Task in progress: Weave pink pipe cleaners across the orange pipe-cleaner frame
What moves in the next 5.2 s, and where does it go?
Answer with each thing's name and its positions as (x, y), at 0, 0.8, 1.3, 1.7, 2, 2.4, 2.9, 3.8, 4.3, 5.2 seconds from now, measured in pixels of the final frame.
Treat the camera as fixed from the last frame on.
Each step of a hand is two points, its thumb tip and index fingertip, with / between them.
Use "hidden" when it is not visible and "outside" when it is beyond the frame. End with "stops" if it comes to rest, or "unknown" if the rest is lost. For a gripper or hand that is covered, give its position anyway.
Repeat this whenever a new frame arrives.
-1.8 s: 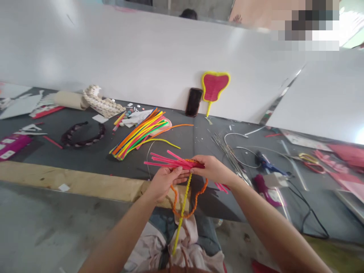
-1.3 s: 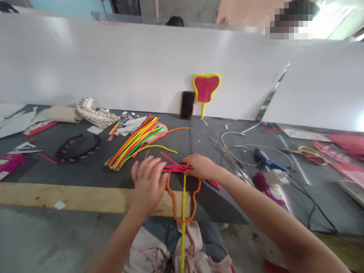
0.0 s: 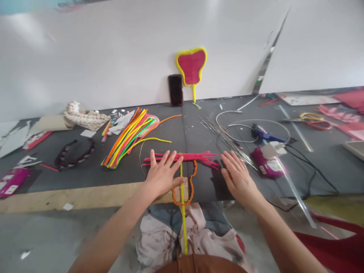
orange pipe-cleaner frame with yellow stem and pink strands: (182, 178) (183, 173) (182, 171) (182, 173) (182, 173) (181, 175) (180, 172) (180, 173) (180, 173) (179, 164)
left hand: (184, 175)/(183, 157) (189, 171)/(181, 151) (191, 172)/(182, 152) (189, 171)/(181, 152) (189, 170)/(182, 152) (191, 174)/(182, 152) (170, 174)/(161, 156) (149, 164)/(144, 146) (183, 221)/(179, 190) (190, 204)/(188, 179)
right hand: (223, 169)/(218, 156) (199, 151)/(194, 141) (202, 145)/(197, 145) (187, 159)/(184, 143) (181, 161)/(185, 147) (183, 166)/(185, 151) (183, 166)/(185, 152) (226, 131)/(214, 135) (200, 180)/(193, 176) (192, 170)/(184, 162)

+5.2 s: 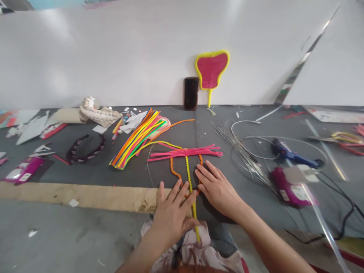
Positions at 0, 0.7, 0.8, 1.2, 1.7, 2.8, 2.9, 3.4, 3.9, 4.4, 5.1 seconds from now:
single pink pipe cleaner: hidden hidden hidden hidden hidden hidden hidden hidden (157, 128) (172, 133) (238, 150)
left hand: (197, 220)/(197, 192) (200, 221)/(197, 191) (200, 223)/(197, 191) (192, 192)/(194, 177) (169, 164)/(171, 154) (143, 128)/(142, 131) (143, 128)/(142, 131) (144, 126)/(144, 127) (150, 137)/(149, 139) (162, 140)/(159, 126) (179, 152)/(179, 150)
right hand: (202, 182)/(194, 172) (200, 169)/(195, 172) (200, 169)/(195, 172) (201, 169)/(195, 171) (207, 164)/(198, 162) (216, 157)/(207, 156) (217, 155)/(209, 155) (208, 139)/(199, 138) (159, 128)/(158, 131) (202, 130)/(199, 132) (210, 151)/(205, 153)

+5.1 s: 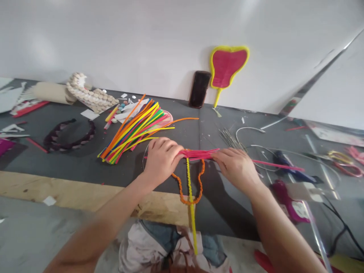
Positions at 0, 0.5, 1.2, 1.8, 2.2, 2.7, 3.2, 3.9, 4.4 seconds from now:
single pink pipe cleaner: (250, 161) (228, 162) (225, 161) (214, 166) (208, 164) (182, 158) (182, 158) (178, 157) (179, 159)
left hand: (183, 154)/(183, 151) (182, 164)/(181, 163) (178, 157)/(179, 159) (175, 157)/(176, 160) (169, 151)/(170, 157) (173, 157)/(173, 162) (190, 181)/(186, 172) (188, 186)/(186, 172) (187, 183)/(186, 171)
right hand: (216, 156)/(210, 158) (203, 161)/(200, 163) (201, 159)/(198, 161) (183, 173)/(183, 173) (183, 173)/(181, 172) (187, 163)/(186, 165) (191, 155)/(194, 161) (200, 150)/(199, 152) (221, 160)/(222, 165)

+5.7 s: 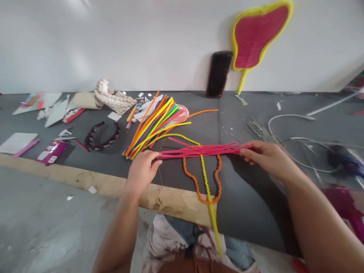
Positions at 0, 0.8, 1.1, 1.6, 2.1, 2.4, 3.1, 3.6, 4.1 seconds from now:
left hand: (160, 159)/(161, 156) (163, 157)/(164, 153) (164, 156)/(164, 155) (165, 153)/(165, 153) (204, 178)/(203, 163) (205, 173)/(202, 157) (209, 176)/(203, 158) stops
right hand: (238, 149)/(238, 151) (241, 149)/(240, 151) (241, 149)/(239, 151) (239, 148)/(237, 151) (238, 148)/(237, 151) (238, 148)/(237, 151) (223, 153)/(222, 153) (208, 152)/(208, 153) (206, 150)/(206, 153)

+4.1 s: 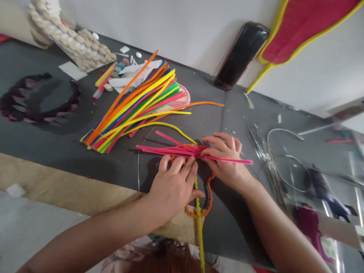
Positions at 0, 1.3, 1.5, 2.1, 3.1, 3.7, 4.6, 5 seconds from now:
left hand: (203, 191)/(197, 165) (177, 160)/(178, 163) (174, 157)/(173, 162) (173, 157)/(174, 155) (192, 155)/(191, 155) (189, 151)/(191, 152) stops
right hand: (204, 155)/(202, 157) (197, 154)/(194, 155) (197, 154)/(195, 155) (197, 154)/(193, 154) (197, 152)/(193, 154) (202, 151)/(195, 153) (198, 151)/(196, 151) (198, 151)/(192, 149)

